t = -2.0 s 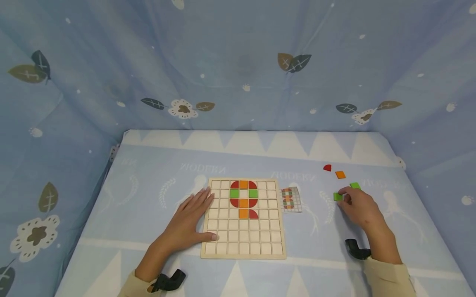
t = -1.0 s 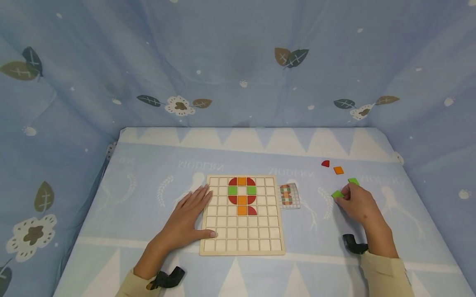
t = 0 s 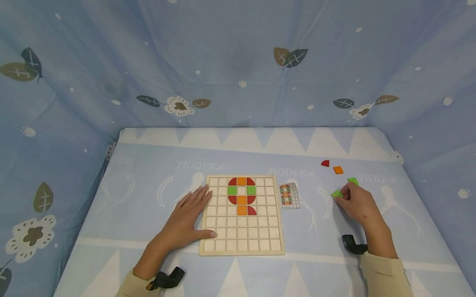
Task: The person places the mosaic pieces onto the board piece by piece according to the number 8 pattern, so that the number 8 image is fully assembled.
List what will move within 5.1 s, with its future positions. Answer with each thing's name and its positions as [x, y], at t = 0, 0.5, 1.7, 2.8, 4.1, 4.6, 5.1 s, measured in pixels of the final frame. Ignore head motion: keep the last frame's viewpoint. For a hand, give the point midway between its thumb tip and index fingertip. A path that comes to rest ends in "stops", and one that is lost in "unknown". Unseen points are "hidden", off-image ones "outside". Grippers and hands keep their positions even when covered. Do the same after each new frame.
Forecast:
green square tile: [336, 195] [336, 195] [259, 214] [252, 221] stops
right hand: [338, 198] [338, 199] [260, 214] [253, 219] [352, 182] [352, 202] [355, 206]

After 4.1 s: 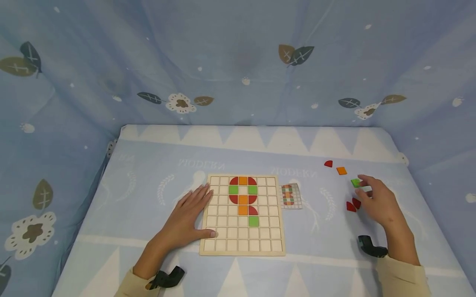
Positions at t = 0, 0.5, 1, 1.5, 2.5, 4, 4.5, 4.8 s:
red quarter-circle tile: [356, 203] [357, 203] [358, 204] [357, 206] [344, 200] [253, 233] stops
right hand: [356, 184] [356, 204] [358, 208] [357, 211] [344, 199] [253, 232] stops

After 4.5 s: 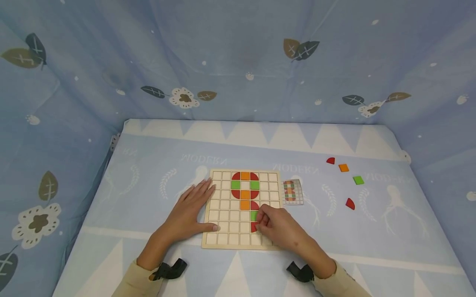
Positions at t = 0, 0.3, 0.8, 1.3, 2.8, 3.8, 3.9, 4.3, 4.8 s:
right hand: [255, 226] [255, 228] [255, 229] [270, 217] [348, 202] [350, 205] [350, 206] [351, 206] [355, 203]

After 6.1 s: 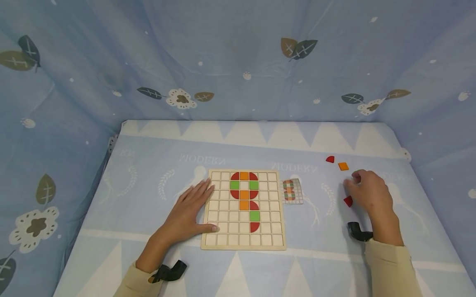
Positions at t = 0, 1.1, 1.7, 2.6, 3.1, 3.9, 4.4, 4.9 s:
orange square tile: [343, 167] [342, 169] [303, 178] [245, 219] [245, 227] stops
right hand: [349, 181] [347, 170] [306, 180] [245, 218] [244, 225] [248, 221] [275, 204] [316, 181]

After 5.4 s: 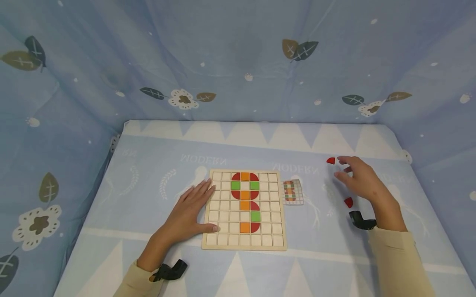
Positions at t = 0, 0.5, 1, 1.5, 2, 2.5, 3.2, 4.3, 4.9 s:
red quarter-circle tile: [331, 161] [330, 160] [330, 160] [330, 166] [313, 166] [262, 175] [234, 205] stops
right hand: [334, 167] [330, 160] [330, 161] [331, 165] [313, 165] [262, 174] [231, 203] [250, 198] [310, 171]

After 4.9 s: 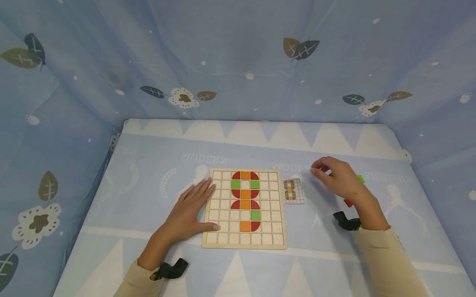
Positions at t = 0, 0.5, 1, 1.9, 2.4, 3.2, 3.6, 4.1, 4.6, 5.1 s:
green square tile: [361, 178] [361, 178] [357, 179] [357, 185] [340, 181] [263, 194] [238, 208] [234, 215] stops
right hand: [310, 170] [356, 167] [361, 180] [359, 182] [340, 178] [264, 193] [238, 207] [233, 212] [234, 214] [248, 210]

